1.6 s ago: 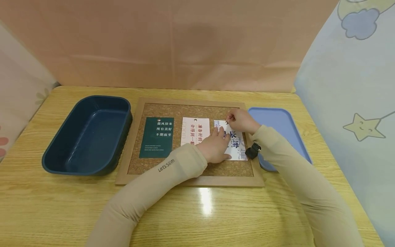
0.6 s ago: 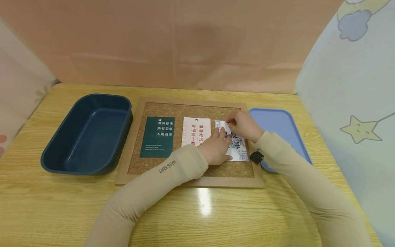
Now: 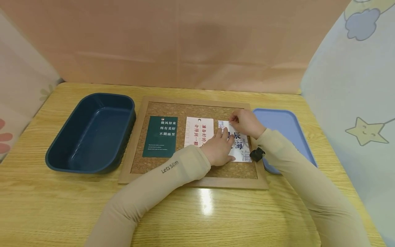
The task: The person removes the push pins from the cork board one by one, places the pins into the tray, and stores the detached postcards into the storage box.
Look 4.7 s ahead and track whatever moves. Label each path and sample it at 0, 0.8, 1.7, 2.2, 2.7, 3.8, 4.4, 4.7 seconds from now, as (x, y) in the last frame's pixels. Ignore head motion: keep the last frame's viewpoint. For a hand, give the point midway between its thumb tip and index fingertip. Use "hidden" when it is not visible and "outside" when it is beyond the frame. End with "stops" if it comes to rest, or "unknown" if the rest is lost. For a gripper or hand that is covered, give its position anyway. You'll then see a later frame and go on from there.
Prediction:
small metal push pin: (231, 122) (233, 121) (237, 121) (244, 121) (249, 121) (259, 126) stops
right hand: (235, 122) (236, 121) (242, 120) (248, 120) (254, 120) (263, 126) stops

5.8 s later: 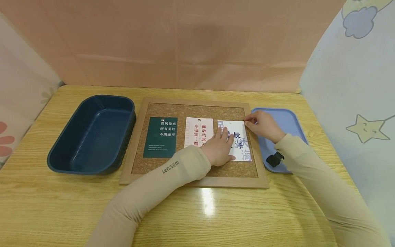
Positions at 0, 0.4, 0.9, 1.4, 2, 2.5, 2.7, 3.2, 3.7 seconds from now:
right hand: (249, 122) (249, 123) (248, 122) (248, 122) (244, 128) (243, 132) stops

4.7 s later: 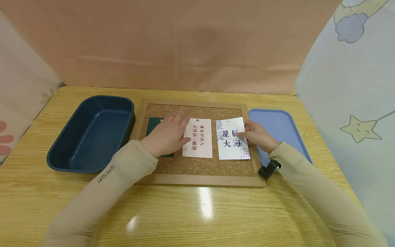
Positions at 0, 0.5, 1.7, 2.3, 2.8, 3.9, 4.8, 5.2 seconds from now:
white postcard with blue Chinese characters: (233, 139) (233, 139) (234, 135) (232, 134) (230, 134) (228, 134) stops
left hand: (192, 128) (185, 127) (150, 122) (138, 123) (127, 122) (93, 123) (72, 125) (68, 128)
right hand: (241, 133) (240, 132) (242, 128) (240, 127) (239, 126) (238, 125) stops

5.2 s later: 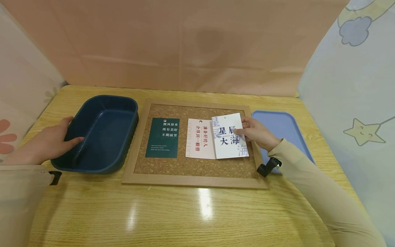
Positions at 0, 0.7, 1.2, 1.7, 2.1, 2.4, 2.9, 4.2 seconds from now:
white postcard with blue Chinese characters: (230, 136) (226, 136) (221, 136) (216, 134) (211, 135) (207, 135) (202, 136) (187, 140)
left hand: (73, 128) (64, 131) stops
right hand: (240, 125) (234, 126) (230, 128) (223, 126) (218, 126) (214, 127) (209, 127) (193, 130)

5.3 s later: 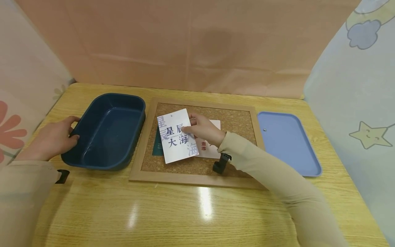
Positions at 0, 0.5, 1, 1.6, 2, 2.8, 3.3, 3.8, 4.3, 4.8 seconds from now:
white postcard with blue Chinese characters: (177, 136) (171, 133) (166, 132) (157, 131) (153, 132) (141, 133) (134, 133) (128, 133) (121, 133) (115, 131)
right hand: (184, 125) (178, 123) (173, 122) (164, 121) (159, 121) (147, 122) (140, 122) (134, 121) (128, 120) (122, 118)

